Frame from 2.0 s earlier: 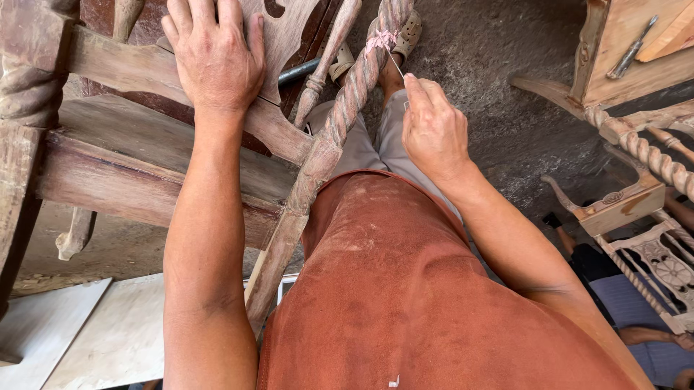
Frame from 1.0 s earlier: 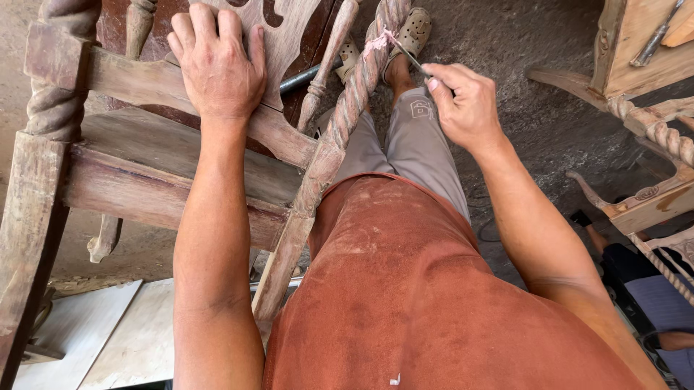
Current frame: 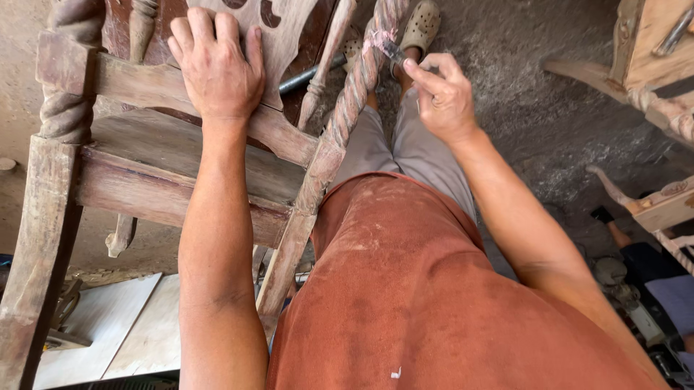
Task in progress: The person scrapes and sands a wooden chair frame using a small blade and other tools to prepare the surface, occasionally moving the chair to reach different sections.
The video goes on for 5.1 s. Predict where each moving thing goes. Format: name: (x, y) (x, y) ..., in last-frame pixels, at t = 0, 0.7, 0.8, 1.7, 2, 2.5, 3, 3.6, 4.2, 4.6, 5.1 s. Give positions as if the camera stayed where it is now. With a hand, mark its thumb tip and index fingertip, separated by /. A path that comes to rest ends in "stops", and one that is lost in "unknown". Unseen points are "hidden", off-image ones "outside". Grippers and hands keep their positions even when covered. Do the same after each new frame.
narrow putty knife with dark handle: (403, 62) (412, 59) (408, 68) (410, 67) (404, 71) (401, 68) (404, 76) (410, 52) (416, 69) (415, 68) (404, 66)
left hand: (252, 40)/(233, 40) (252, 38)/(231, 38) (252, 37)/(230, 36) (250, 37)/(227, 37) (250, 33)/(227, 36) (249, 35)/(227, 37) (251, 36)/(229, 37) (252, 30)/(229, 31) stops
right hand: (419, 85)/(408, 64) (441, 80)/(429, 66) (440, 83)/(427, 71) (426, 95)/(423, 72) (414, 95)/(413, 67) (423, 90)/(405, 73) (426, 98)/(419, 77) (450, 66)/(430, 56) (433, 91)/(426, 71) (425, 102)/(424, 75) (416, 97)/(412, 73)

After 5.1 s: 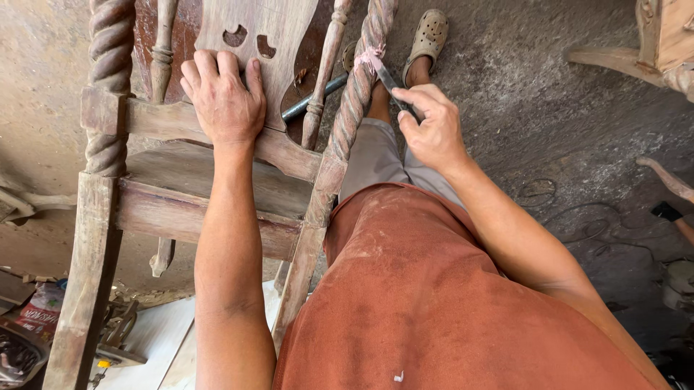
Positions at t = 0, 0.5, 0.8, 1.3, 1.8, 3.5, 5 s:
carved wooden chair with twisted posts: (204, 154) (205, 159) (210, 160) (203, 159) (202, 161) hidden (171, 275)
narrow putty knife with dark handle: (391, 85) (397, 82) (397, 80) (374, 87) (371, 101) (412, 51) (210, 108)
right hand: (406, 112)/(399, 90) (411, 110)/(404, 89) (412, 110)/(405, 88) (382, 118)/(378, 93) (378, 120)/(373, 100) (429, 83)/(421, 63) (204, 97)/(187, 102)

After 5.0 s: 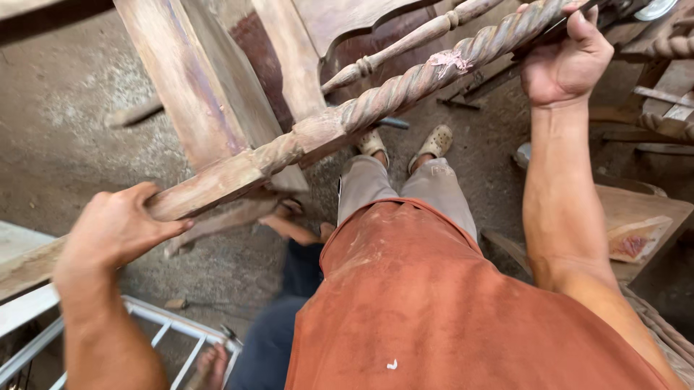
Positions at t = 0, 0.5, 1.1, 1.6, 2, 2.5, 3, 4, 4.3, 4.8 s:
carved wooden chair with twisted posts: (282, 87) (269, 80) (265, 44) (279, 19) (284, 14) (290, 8) (284, 8) (278, 9) (282, 5) (286, 4)
narrow putty knife with dark handle: (564, 24) outside outside (486, 45) (454, 43) outside outside outside outside outside
left hand: (190, 228)/(156, 202) (143, 185)/(126, 168) (163, 79)/(138, 62) outside unknown
right hand: (577, 15)/(570, 5) outside outside (491, 72)/(492, 46) (463, 71)/(458, 46) (422, 46)/(435, 7) (403, 38)/(424, 0) (398, 50)/(419, 3) (396, 51)/(417, 8) (378, 50)/(405, 12)

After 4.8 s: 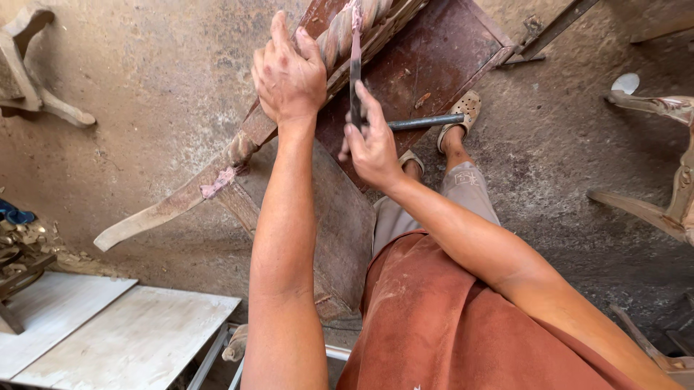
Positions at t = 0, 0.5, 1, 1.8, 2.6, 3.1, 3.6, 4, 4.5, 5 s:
carved wooden chair with twisted posts: (262, 135) (260, 134) (260, 134) (262, 130) (264, 130) (273, 131) (275, 125) (269, 121) (265, 117) (267, 124)
narrow putty knife with dark handle: (356, 70) (361, 67) (354, 65) (383, 44) (386, 14) (394, 27) (379, 26) (371, 17) (366, 18) (343, 34)
left hand: (301, 33)/(275, 11) (298, 31)/(274, 11) (300, 31)/(275, 11) (304, 28)/(279, 6) (310, 30)/(281, 9) (317, 58)/(295, 44) (316, 56)/(295, 45) (306, 51)/(286, 45) (304, 49)/(283, 41) (293, 56)/(275, 46)
right hand: (350, 130)/(361, 85) (358, 120)/(368, 79) (349, 114)/(358, 70) (396, 81)/(389, 43) (416, 42)/(404, 17) (431, 29)/(406, 21) (412, 36)/(389, 19) (399, 24)/(378, 9) (384, 30)/(372, 15) (375, 55)/(352, 30)

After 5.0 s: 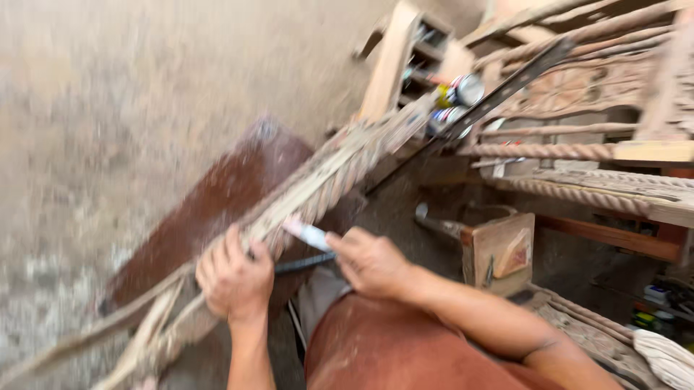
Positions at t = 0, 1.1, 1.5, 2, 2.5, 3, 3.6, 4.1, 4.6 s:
carved wooden chair with twisted posts: (206, 303) (211, 290) (206, 297) (209, 304) (204, 315) (209, 293) (209, 283) (209, 276) (208, 278)
narrow putty knife with dark handle: (316, 237) (337, 223) (359, 229) (337, 244) (358, 232) (356, 221) (350, 209) (345, 202) hidden
left hand: (253, 236)/(234, 223) (279, 225)/(260, 215) (270, 228)/(251, 219) (265, 231)/(244, 220) (268, 238)/(249, 228) (273, 224)/(251, 216) (273, 224)/(250, 213) stops
right hand: (342, 261)/(326, 238) (354, 252)/(344, 233) (373, 245)/(364, 230) (363, 255)/(347, 239) (386, 249)/(367, 228) (373, 220)/(363, 215) (368, 206)/(359, 196) (375, 204)/(355, 196) (364, 167)/(340, 174)

